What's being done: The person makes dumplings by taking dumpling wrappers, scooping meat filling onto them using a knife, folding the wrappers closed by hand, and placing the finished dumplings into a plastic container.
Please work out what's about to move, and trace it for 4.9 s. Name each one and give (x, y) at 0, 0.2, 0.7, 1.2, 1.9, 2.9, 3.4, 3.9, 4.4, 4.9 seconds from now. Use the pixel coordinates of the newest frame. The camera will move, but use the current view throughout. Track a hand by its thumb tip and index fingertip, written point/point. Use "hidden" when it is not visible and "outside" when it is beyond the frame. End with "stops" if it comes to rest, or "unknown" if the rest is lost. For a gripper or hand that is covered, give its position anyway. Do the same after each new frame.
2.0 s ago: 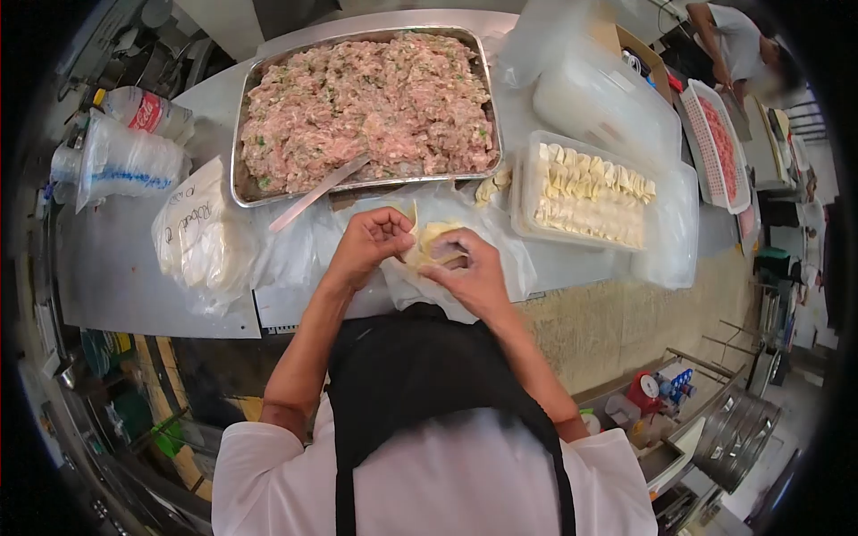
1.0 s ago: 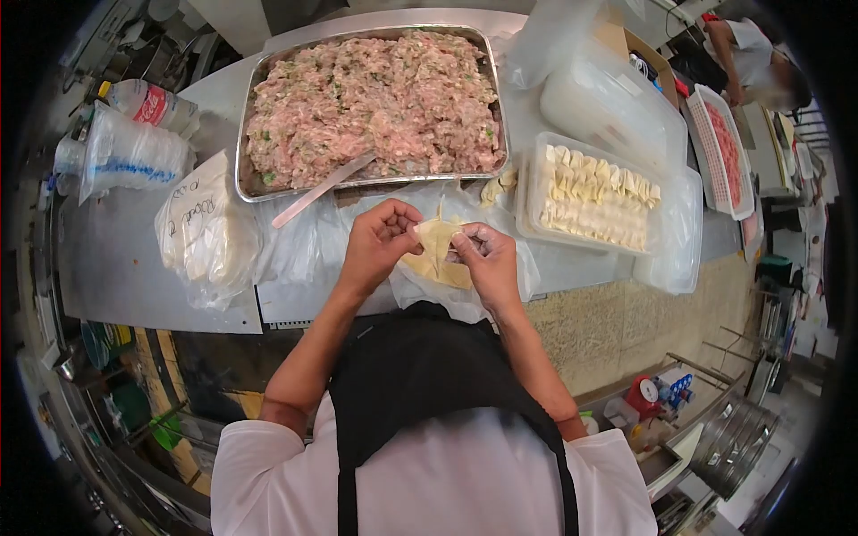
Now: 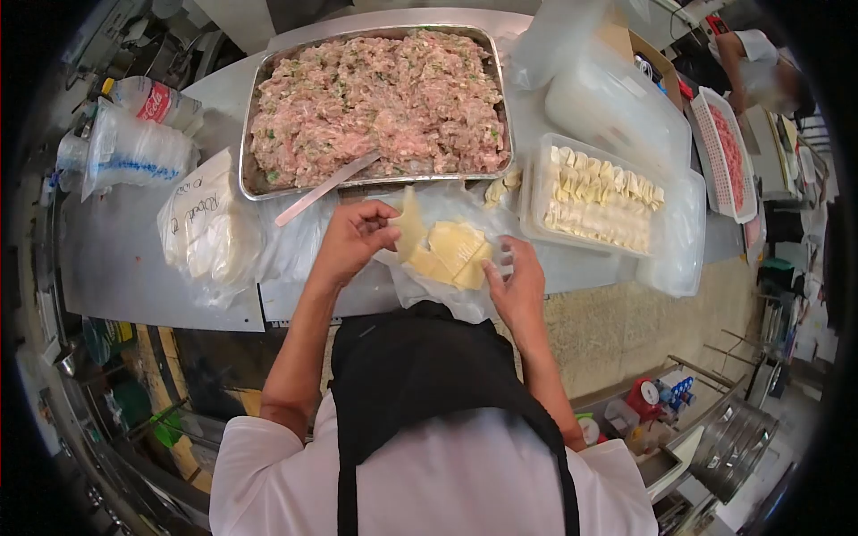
metal table knife: (326, 188) (326, 188) (326, 188) (326, 188) (326, 188) (348, 159) (341, 161) (333, 162) (334, 176) (391, 202)
yellow dumpling wrapper: (408, 225) (441, 237) (444, 248) (488, 239) (539, 257) (511, 244) (503, 225) (484, 204) (478, 198) (475, 176)
yellow dumpling wrapper: (406, 225) (438, 237) (440, 248) (440, 238) (426, 258) (417, 255) stops
left hand: (399, 230)/(401, 221) (436, 242)/(434, 235) (442, 246)/(441, 246) (407, 232)/(407, 237) (413, 221)/(406, 215) (334, 166)/(345, 159) (319, 171)/(335, 160) (315, 172)/(334, 158) (316, 182)/(338, 165) (372, 225)/(389, 209)
right hand: (497, 257)/(514, 239) (440, 260)/(452, 244) (451, 253)/(447, 248) (520, 242)/(514, 235) (552, 259)/(545, 234) (541, 236)/(516, 212) (533, 220)/(508, 197) (513, 196)/(489, 180) (506, 188)/(481, 174) (498, 163)/(472, 146)

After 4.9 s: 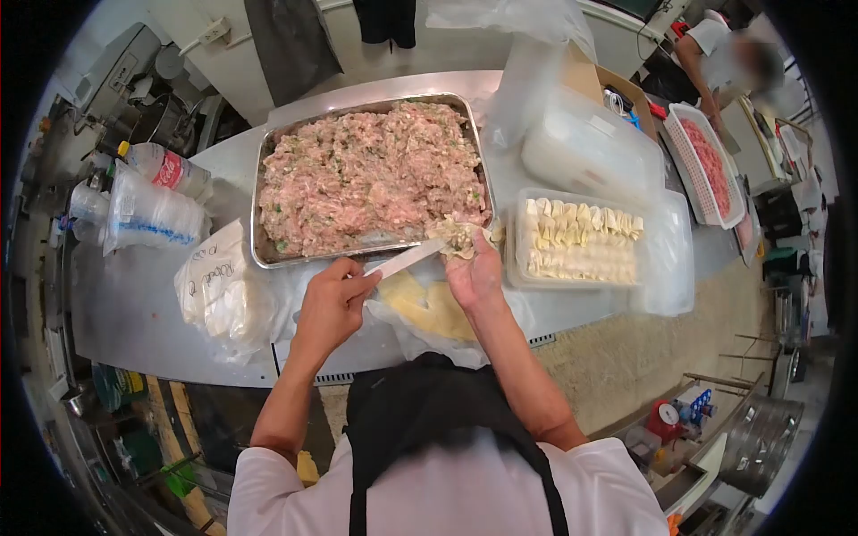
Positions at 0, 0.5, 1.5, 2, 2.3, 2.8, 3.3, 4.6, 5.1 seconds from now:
metal table knife: (387, 268) (418, 266) (375, 260) (357, 265) (356, 275) (335, 250) (361, 243) (352, 237) (360, 241)
yellow dumpling wrapper: (459, 239) (459, 236) (614, 234) (603, 234) (595, 233) hidden hidden hidden hidden
yellow dumpling wrapper: (448, 310) (448, 310) (448, 310) (448, 310) (446, 297) (483, 272) (481, 289) (485, 276) (474, 261)
left hand: (372, 289)/(385, 274) (401, 289)/(415, 274) (350, 299)/(359, 276) (339, 300)/(346, 275) (347, 299)/(348, 275) (314, 246)/(328, 233) (341, 245)/(352, 238) (339, 242)/(357, 232) (354, 250)/(367, 237)
right hand: (478, 223)/(454, 210) (476, 225)/(458, 203) (607, 229)/(614, 229) (597, 233)/(610, 217) (454, 318)/(455, 308) (504, 260)/(487, 251) (496, 277)/(478, 264) (509, 265)/(485, 253) (498, 250)/(475, 237)

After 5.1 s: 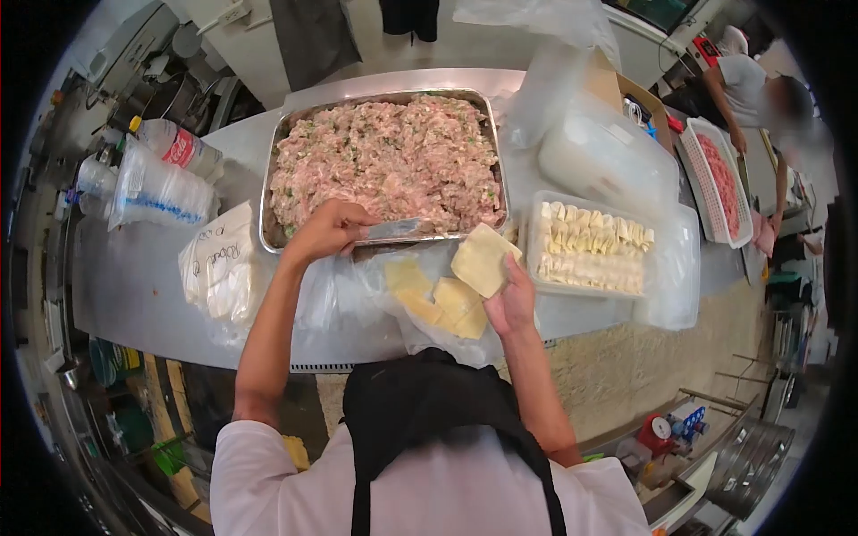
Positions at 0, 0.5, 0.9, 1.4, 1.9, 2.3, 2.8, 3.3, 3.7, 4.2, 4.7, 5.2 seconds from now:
metal table knife: (371, 232) (417, 256) (391, 229) (397, 235) (436, 261) (436, 258) (391, 243) (385, 248) (381, 249) (373, 251) (355, 261) (388, 221)
yellow dumpling wrapper: (485, 260) (473, 241) (503, 245) (496, 247) (489, 241) (491, 236) (534, 262) (636, 242) (629, 247) hidden hidden hidden
yellow dumpling wrapper: (459, 306) (459, 306) (459, 306) (459, 306) (459, 306) (459, 306) (459, 306) (459, 306) (459, 306) (459, 306) (454, 295) (499, 291)
left hand: (365, 240)/(379, 228) (392, 278)/(410, 262) (372, 233)/(390, 222) (382, 243)/(403, 233) (411, 278)/(431, 263) (412, 276)/(430, 261) (361, 273)/(378, 250) (357, 278)/(371, 253) (354, 282)/(367, 257) (350, 279)/(359, 255) (349, 285)/(350, 256) (369, 229)/(380, 220)
right hand: (510, 251)/(488, 236) (492, 228)/(470, 213) (530, 232)/(505, 214) (523, 239)/(502, 219) (512, 230)/(489, 213) (512, 244)/(491, 218) (524, 246)/(517, 256) (632, 239)/(637, 238) (622, 248)/(629, 245) (603, 253)/(611, 245) (469, 319)/(460, 307) (506, 294)/(500, 280)

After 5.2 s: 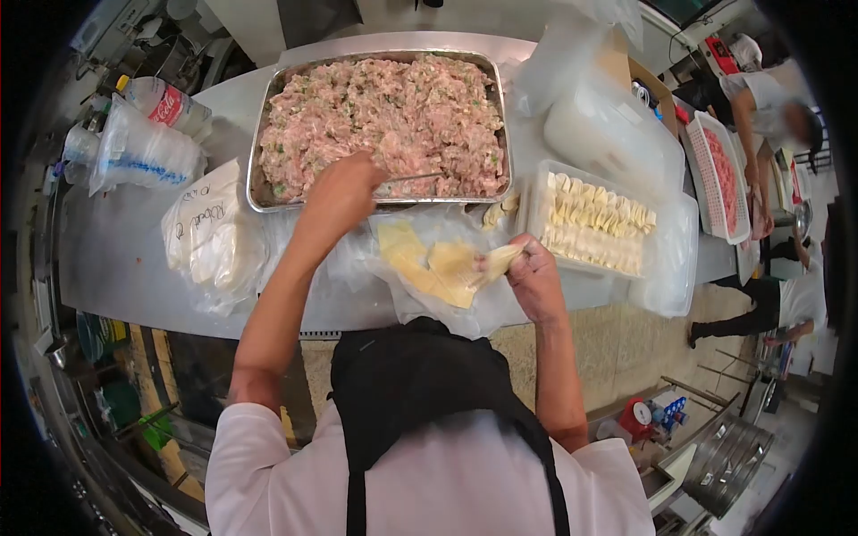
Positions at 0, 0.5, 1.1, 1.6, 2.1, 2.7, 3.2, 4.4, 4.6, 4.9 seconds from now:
metal table knife: (386, 180) (392, 171) (412, 203) (396, 188) (408, 193) (430, 228) (430, 224) (377, 220) stops
yellow dumpling wrapper: (499, 260) (497, 260) (482, 216) (504, 231) (502, 232) (491, 206) (490, 196) (639, 226) stops
left hand: (365, 187)/(377, 178) (387, 175)/(406, 170) (398, 220)/(421, 206) (379, 189)/(393, 182) (393, 199)/(408, 193) (410, 243)/(427, 227) (402, 246)/(418, 228) (348, 251)/(362, 225) stops
right hand: (508, 264)/(503, 248) (530, 254)/(502, 237) (514, 213)/(490, 191) (530, 226)/(509, 208) (523, 228)/(503, 212) (517, 201)/(494, 182) (485, 233)/(486, 197) (635, 230)/(646, 219) stops

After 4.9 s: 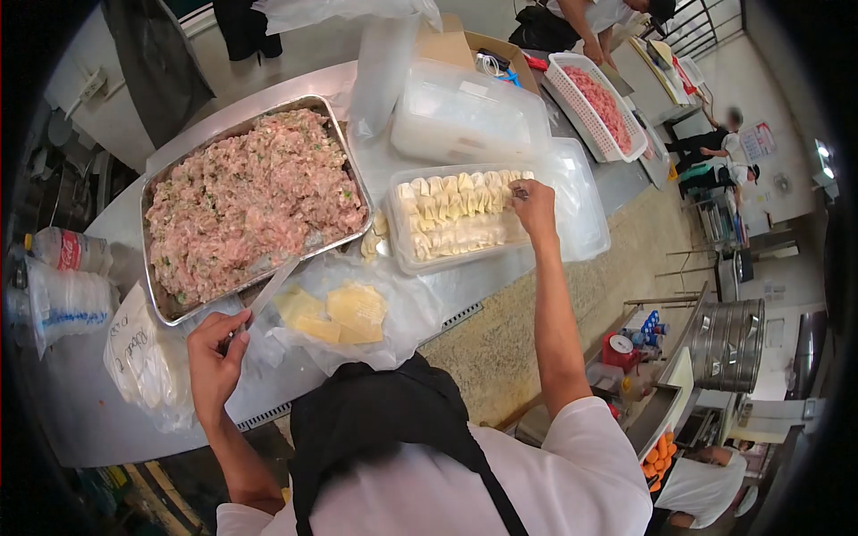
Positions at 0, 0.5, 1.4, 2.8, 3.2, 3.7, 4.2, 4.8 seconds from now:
metal table knife: (257, 304) (254, 311) (251, 315) (253, 268) (235, 259) (234, 273) (283, 276) (297, 290)
yellow dumpling wrapper: (357, 311) (357, 311) (357, 311) (378, 294) (377, 291) (375, 280) (319, 256) (331, 247)
left hand: (245, 340)/(247, 312) (244, 342)/(245, 316) (244, 348)/(243, 322) (247, 271)/(251, 264) (237, 260)/(248, 248) (232, 280)/(238, 269) (268, 298)/(273, 284) (287, 310)/(292, 294)
right hand: (513, 200)/(515, 185) (508, 211)/(490, 189) (441, 231)/(415, 211) (398, 268)/(373, 274) (385, 281)/(364, 268) (384, 265)/(363, 259) (340, 235)/(312, 232) (348, 230)/(329, 215)

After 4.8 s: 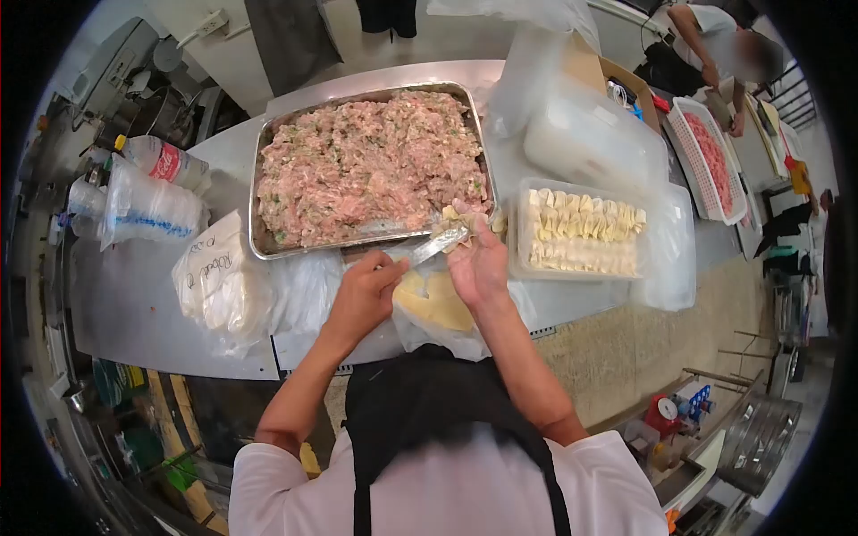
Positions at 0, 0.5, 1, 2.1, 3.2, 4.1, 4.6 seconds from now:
metal table knife: (414, 260) (406, 275) (365, 247) (364, 265) (438, 264) (429, 262) (389, 258)
yellow dumpling wrapper: (454, 229) (470, 253) (648, 235) hidden hidden hidden hidden
yellow dumpling wrapper: (445, 301) (445, 301) (445, 301) (444, 287) (445, 286) (440, 292) (491, 288)
left hand: (399, 276)/(409, 262) (378, 294)/(393, 276) (343, 280)/(350, 255) (353, 290)/(357, 267) (437, 293)/(435, 280) (435, 288)/(433, 277) (406, 283)/(401, 270)
right hand: (479, 218)/(461, 199) (466, 246)/(468, 237) (650, 225)/(650, 231) (451, 307)/(446, 296) (449, 281)/(452, 278) (443, 293)/(448, 289) (522, 277)/(512, 267)

